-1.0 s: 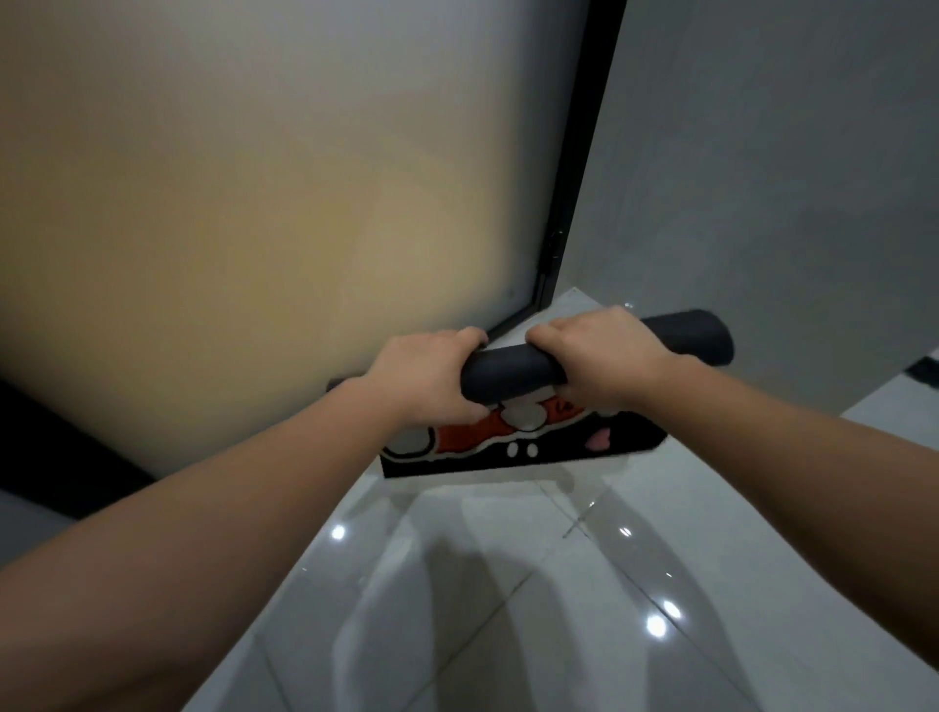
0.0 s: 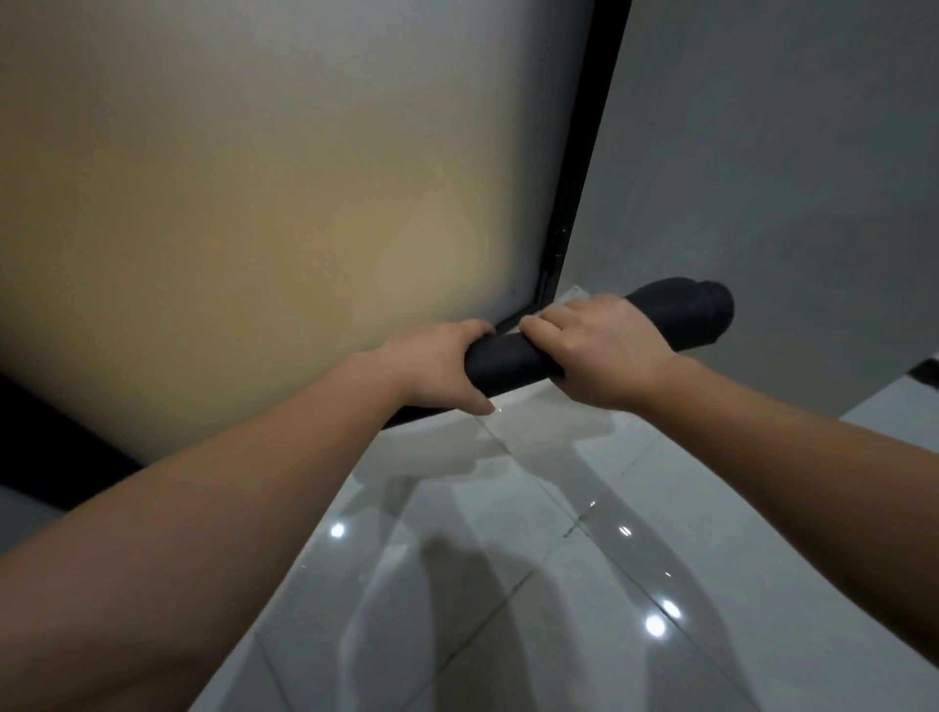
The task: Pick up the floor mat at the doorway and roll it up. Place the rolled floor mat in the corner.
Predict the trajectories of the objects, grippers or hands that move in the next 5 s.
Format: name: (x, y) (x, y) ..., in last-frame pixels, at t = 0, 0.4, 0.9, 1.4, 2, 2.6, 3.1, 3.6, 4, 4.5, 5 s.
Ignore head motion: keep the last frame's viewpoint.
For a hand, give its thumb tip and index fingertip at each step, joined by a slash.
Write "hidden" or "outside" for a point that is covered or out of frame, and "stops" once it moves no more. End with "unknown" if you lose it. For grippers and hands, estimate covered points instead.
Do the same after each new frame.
dark floor mat with cartoon print: (525, 357) (504, 372) (523, 370) (495, 370) (343, 401) outside outside outside outside outside outside
left hand: (494, 406)/(495, 339) (467, 377)/(487, 337) (487, 414)/(488, 367) (455, 379)/(466, 339) (294, 454)/(283, 427) unknown
right hand: (547, 359)/(532, 336) (538, 413)/(521, 357) (550, 365)/(531, 339) (546, 407)/(529, 367) (402, 408)/(367, 355) outside outside outside outside outside outside

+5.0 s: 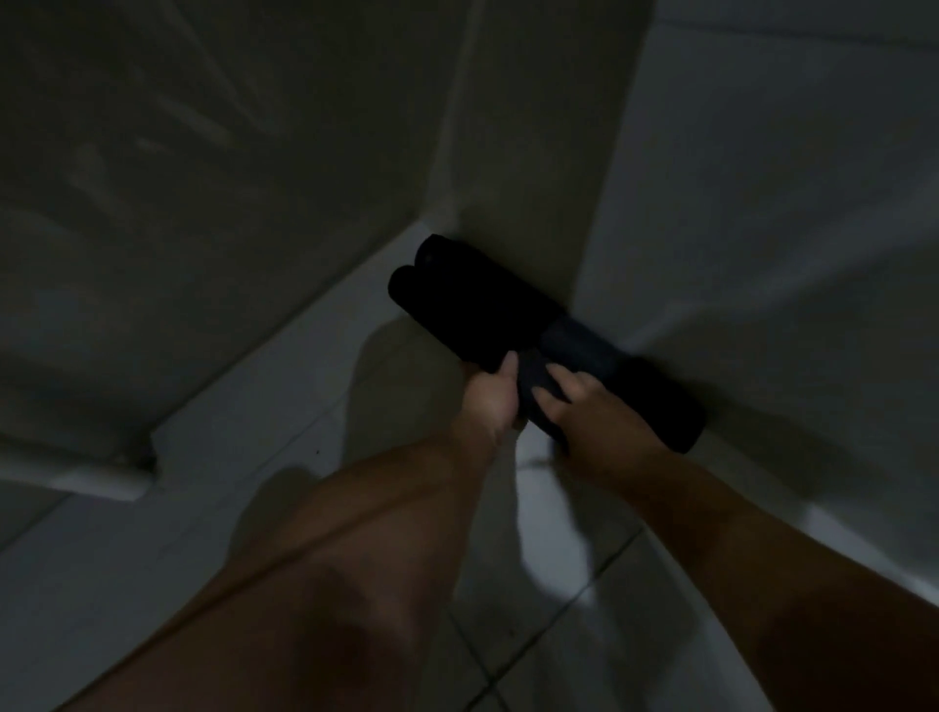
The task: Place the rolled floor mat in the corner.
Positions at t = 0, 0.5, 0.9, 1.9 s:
dark floor mat with cartoon print: (525, 379) (522, 378) (525, 377) (543, 387)
left hand: (508, 358)/(512, 377) (502, 372)/(498, 337) (515, 384)/(505, 341) (541, 488)/(527, 399)
right hand: (557, 439)/(530, 377) (562, 418)/(541, 380) (574, 460)/(555, 408) (645, 479)/(634, 400)

